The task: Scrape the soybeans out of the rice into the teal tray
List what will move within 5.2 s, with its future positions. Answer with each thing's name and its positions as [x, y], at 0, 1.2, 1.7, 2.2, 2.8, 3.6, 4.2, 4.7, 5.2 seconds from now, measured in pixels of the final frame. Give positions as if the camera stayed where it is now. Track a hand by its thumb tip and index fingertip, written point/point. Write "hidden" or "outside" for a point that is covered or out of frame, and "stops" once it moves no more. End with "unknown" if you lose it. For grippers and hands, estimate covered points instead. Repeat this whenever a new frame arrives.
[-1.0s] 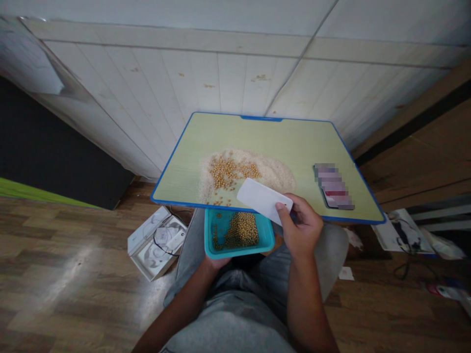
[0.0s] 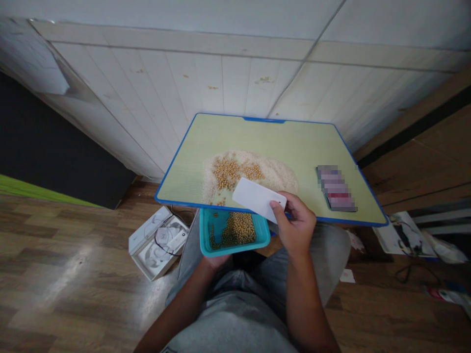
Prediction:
white plastic scraper card: [259, 199] [252, 197] [247, 197] [243, 197] [233, 197] [230, 202] [238, 192] [238, 200] [239, 200]
teal plastic tray: [234, 230] [225, 227] stops
left hand: [220, 218]/[234, 211] [206, 218]/[224, 211] unknown
right hand: [272, 202]/[271, 198] [264, 201]/[261, 199] [261, 200]/[256, 198] [256, 200]/[251, 199] [248, 199]/[241, 199] [246, 203]/[240, 203] [252, 196]/[246, 194] [252, 201]/[246, 202] [254, 203]/[249, 203]

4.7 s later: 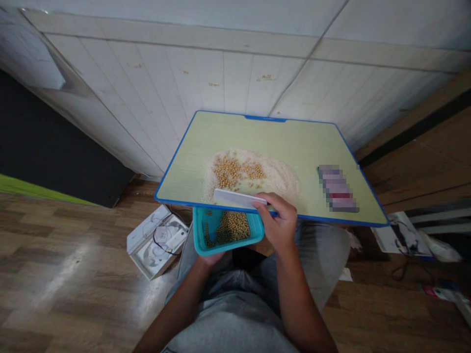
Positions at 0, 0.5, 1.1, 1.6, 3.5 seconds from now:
white plastic scraper card: [240, 199] [242, 200] [266, 187] [270, 186] [307, 183]
teal plastic tray: [227, 228] [227, 230] [232, 231] [240, 233] [243, 233]
left hand: [209, 216]/[226, 209] [209, 221]/[223, 214] [210, 225]/[230, 219] [220, 223]/[239, 221] [228, 227]/[239, 224]
right hand: [254, 201]/[248, 202] [257, 203]/[252, 203] [282, 185]/[282, 182] [283, 186]/[288, 182] [318, 182]/[325, 175]

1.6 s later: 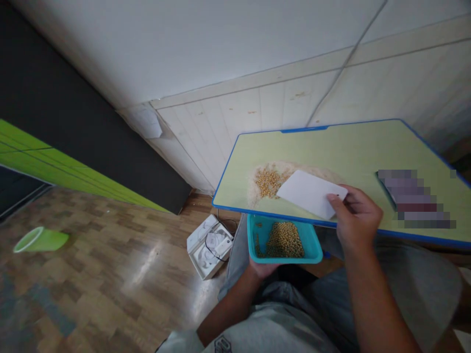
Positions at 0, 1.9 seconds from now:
white plastic scraper card: [311, 193] [353, 189]
left hand: [264, 228]/[282, 229] [271, 235]/[282, 232]
right hand: [325, 192]/[332, 189] [366, 187]/[376, 180]

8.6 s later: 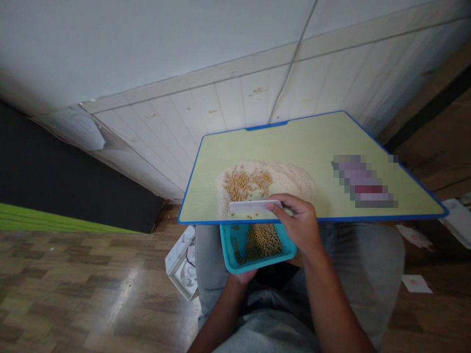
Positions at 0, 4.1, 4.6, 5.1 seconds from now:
white plastic scraper card: [255, 206] [291, 201] [258, 207] [248, 210]
right hand: [267, 204]/[265, 203] [303, 199]/[304, 198] [271, 206]/[268, 206] [261, 208]/[257, 209]

